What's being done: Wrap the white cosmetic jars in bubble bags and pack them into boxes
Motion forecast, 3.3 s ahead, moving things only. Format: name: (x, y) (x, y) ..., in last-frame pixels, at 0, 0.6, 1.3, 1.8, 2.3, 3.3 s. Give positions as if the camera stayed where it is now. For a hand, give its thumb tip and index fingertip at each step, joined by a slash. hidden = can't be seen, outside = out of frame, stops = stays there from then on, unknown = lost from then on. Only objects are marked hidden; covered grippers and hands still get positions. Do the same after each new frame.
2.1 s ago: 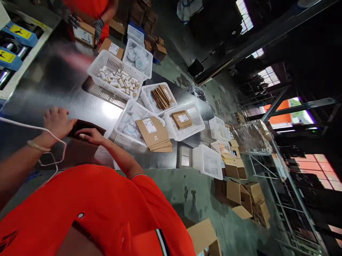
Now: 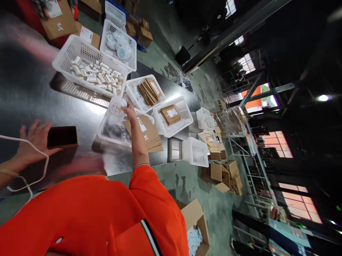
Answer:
brown cardboard box: (63, 140) (72, 141) (76, 139) (71, 138) (56, 145) (47, 141)
round item in clear bag: (117, 107) (71, 138) hidden hidden hidden hidden
white cosmetic jar with gold band: hidden hidden (110, 80) (90, 107) (64, 141) hidden
left hand: (62, 142)/(53, 122) (71, 139)/(72, 130) (79, 140)/(77, 142) (72, 139)/(68, 144) (59, 146)/(58, 150) (40, 135)/(41, 129)
right hand: (117, 106)/(121, 101) (75, 138)/(70, 128) (110, 87)/(107, 84) unknown

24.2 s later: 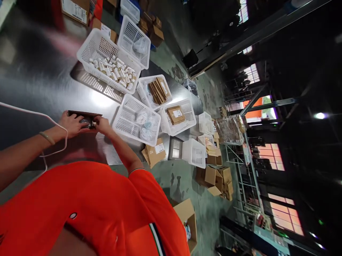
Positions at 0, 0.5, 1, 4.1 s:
left hand: (90, 126)/(88, 125) (81, 118)/(77, 115) (76, 122)/(75, 114) (54, 118)/(53, 120)

